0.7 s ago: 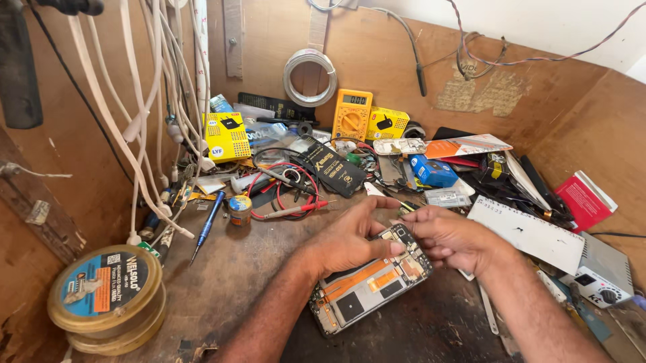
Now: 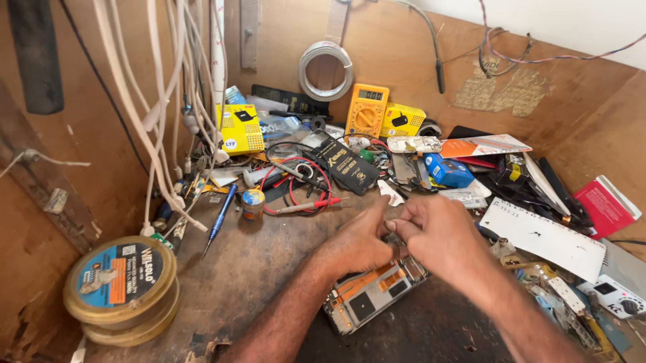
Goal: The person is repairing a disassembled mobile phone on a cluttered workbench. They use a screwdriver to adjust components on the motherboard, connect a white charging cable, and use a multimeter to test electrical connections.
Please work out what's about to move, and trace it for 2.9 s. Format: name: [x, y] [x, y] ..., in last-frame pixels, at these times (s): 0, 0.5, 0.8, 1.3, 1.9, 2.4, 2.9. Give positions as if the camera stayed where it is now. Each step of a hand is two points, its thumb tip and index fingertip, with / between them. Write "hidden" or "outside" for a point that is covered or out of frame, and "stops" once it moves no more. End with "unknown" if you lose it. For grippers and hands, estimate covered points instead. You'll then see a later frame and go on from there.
disassembled phone with orange ribbon cables: [373, 288] [369, 267] [367, 266] [364, 256] [379, 236] [394, 240] [395, 246]
left hand: [397, 252]/[385, 196] [389, 229]/[374, 196] [386, 228]/[377, 197] [379, 215]/[378, 200] [352, 201]/[346, 188] [364, 208]/[359, 195] [384, 219]/[370, 197]
right hand: [397, 225]/[404, 234] [419, 254]/[419, 255] [421, 251]/[418, 252] [422, 249]/[419, 248] [371, 282]/[413, 226] [386, 269]/[429, 223] [381, 280]/[411, 233]

